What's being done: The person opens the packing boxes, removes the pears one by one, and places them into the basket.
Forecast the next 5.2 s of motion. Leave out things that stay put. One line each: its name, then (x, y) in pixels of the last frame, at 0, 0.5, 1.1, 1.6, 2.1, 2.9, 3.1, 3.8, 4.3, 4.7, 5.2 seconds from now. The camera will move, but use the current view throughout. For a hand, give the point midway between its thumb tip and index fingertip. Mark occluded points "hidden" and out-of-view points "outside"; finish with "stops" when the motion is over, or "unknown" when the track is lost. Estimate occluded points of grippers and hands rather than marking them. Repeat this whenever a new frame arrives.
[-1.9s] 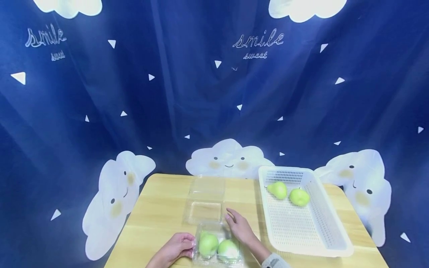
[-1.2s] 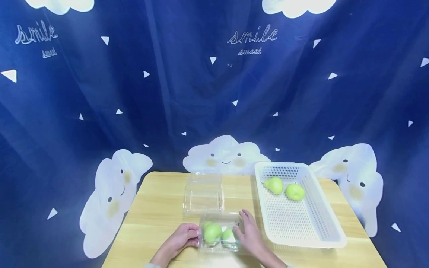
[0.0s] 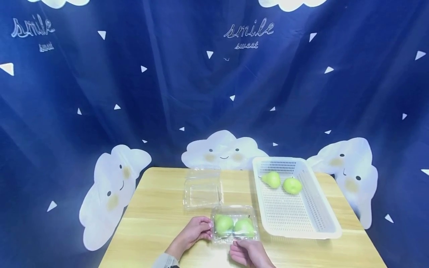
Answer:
clear plastic clamshell box: (234, 225) (234, 222) (235, 222) (230, 219) (228, 218) (226, 219) stops
green pear: (244, 228) (245, 224) (245, 223) (241, 219) (238, 219) (237, 219) (237, 219) (237, 219) stops
right hand: (232, 246) (233, 242) (229, 241) (225, 239) (223, 240) (222, 240) (222, 240) (223, 240) (223, 237) stops

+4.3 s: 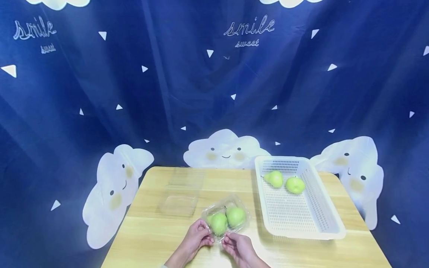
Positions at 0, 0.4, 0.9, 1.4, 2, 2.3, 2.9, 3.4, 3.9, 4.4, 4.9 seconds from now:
green pear: (217, 223) (217, 222) (218, 222) (218, 221) (217, 221) (217, 220) (217, 219) (218, 216) (217, 214) stops
left hand: (208, 232) (208, 231) (208, 228) (208, 228) (206, 225) (205, 224) (203, 223) (205, 226) (205, 226) (213, 230) (217, 230)
right hand: (224, 237) (223, 235) (222, 236) (221, 239) (231, 236) (235, 235) (236, 235) (234, 236) (229, 237) stops

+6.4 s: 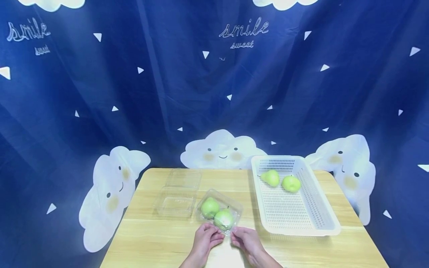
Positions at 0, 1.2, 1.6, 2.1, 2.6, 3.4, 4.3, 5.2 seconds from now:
right hand: (231, 232) (235, 226) (230, 227) (228, 228) (226, 226) (229, 225) (230, 223) (231, 214)

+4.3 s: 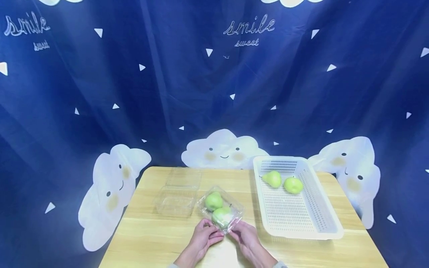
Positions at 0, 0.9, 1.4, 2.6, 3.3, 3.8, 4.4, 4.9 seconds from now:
green pear: (214, 201) (211, 205) (210, 206) (210, 208) (209, 209) (210, 209) stops
right hand: (231, 224) (232, 215) (239, 209) (243, 197) stops

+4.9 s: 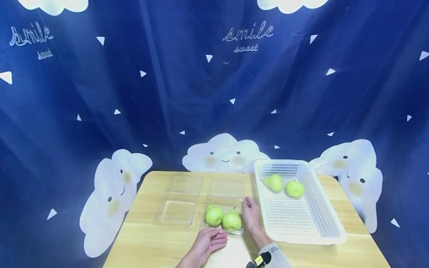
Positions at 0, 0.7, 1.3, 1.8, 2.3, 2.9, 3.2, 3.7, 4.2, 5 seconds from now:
left hand: (221, 233) (221, 232) (213, 232) (203, 229) stops
right hand: (245, 200) (244, 211) (245, 212) (244, 212) (245, 213) (245, 214) (244, 214) (238, 215) (229, 222) (228, 224)

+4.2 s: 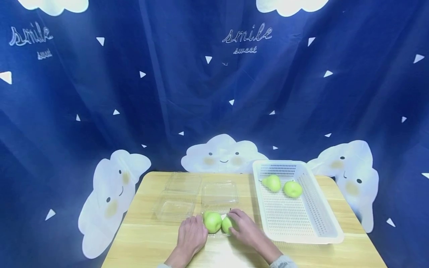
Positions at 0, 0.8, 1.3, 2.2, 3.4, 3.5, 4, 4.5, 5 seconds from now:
green pear: (229, 225) (229, 223) (229, 223) (231, 216) (240, 199) (242, 197) (253, 190) (261, 187) (267, 185)
right hand: (228, 222) (227, 224) (227, 223) (231, 216) (243, 199) (245, 197) (255, 190) (264, 186) (270, 183)

